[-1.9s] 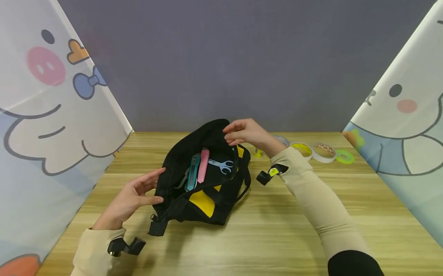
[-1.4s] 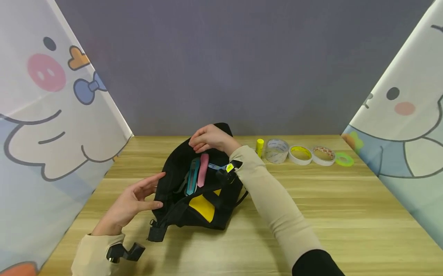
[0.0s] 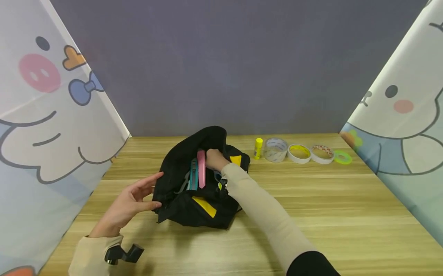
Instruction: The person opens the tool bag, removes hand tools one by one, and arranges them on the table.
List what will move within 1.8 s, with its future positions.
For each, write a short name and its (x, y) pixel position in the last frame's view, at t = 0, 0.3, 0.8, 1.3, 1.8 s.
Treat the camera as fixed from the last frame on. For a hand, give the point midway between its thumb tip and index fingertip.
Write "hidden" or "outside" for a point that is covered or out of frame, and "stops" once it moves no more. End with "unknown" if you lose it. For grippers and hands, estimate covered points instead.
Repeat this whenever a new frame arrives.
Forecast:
small light blue scissors: hidden (211, 164) (207, 161) (215, 155) hidden
right hand: (207, 162) (207, 159) (199, 153) (207, 146) unknown

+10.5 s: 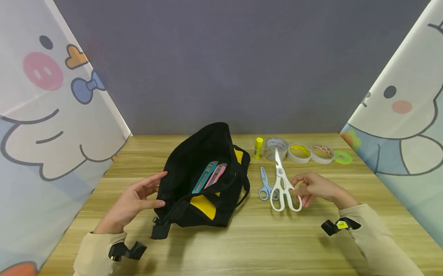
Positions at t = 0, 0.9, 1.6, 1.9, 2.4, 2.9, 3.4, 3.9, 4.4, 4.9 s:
large white scissors: (281, 176) (292, 189) (296, 190) stops
right hand: (295, 195) (305, 204) (301, 193) (285, 179) (246, 161) (211, 148) (193, 150) (195, 168) (197, 180) (197, 184)

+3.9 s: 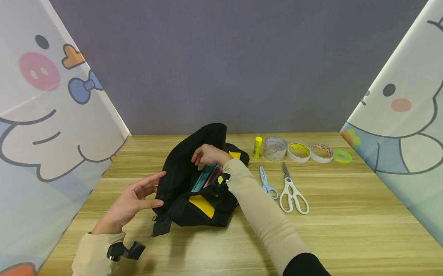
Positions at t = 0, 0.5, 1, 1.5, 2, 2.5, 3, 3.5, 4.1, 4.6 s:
teal utility knife: (203, 178) (203, 178) (198, 183) (195, 174) (198, 164) (204, 160) (216, 156) (242, 160) (287, 169) (312, 179)
right hand: (193, 168) (196, 180) (196, 184) (192, 177) (189, 163) (196, 150) (211, 143) (240, 147) (288, 158) (312, 169)

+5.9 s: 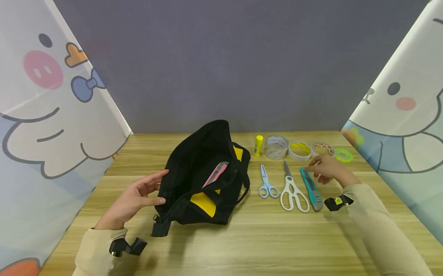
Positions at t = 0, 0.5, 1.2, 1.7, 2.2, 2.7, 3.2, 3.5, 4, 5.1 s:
pink utility knife: (216, 174) (216, 174) (216, 174) (216, 174) (216, 174) (206, 185) (204, 182) (204, 176) (209, 171) (216, 154)
right hand: (310, 171) (266, 150) (204, 144) (193, 160) (199, 178) (205, 187) (201, 183) (196, 178) (195, 168) (209, 140)

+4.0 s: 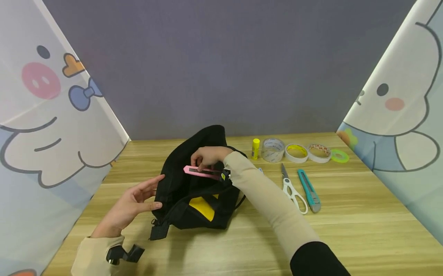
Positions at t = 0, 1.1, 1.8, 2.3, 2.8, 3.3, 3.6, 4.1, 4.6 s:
pink utility knife: (203, 172) (209, 156) (235, 153) (254, 157) (277, 166) (297, 175) (308, 180) (321, 187) hidden
right hand: (193, 172) (206, 144) (235, 141) (255, 146) (277, 155) (297, 163) (308, 168) (322, 175) unknown

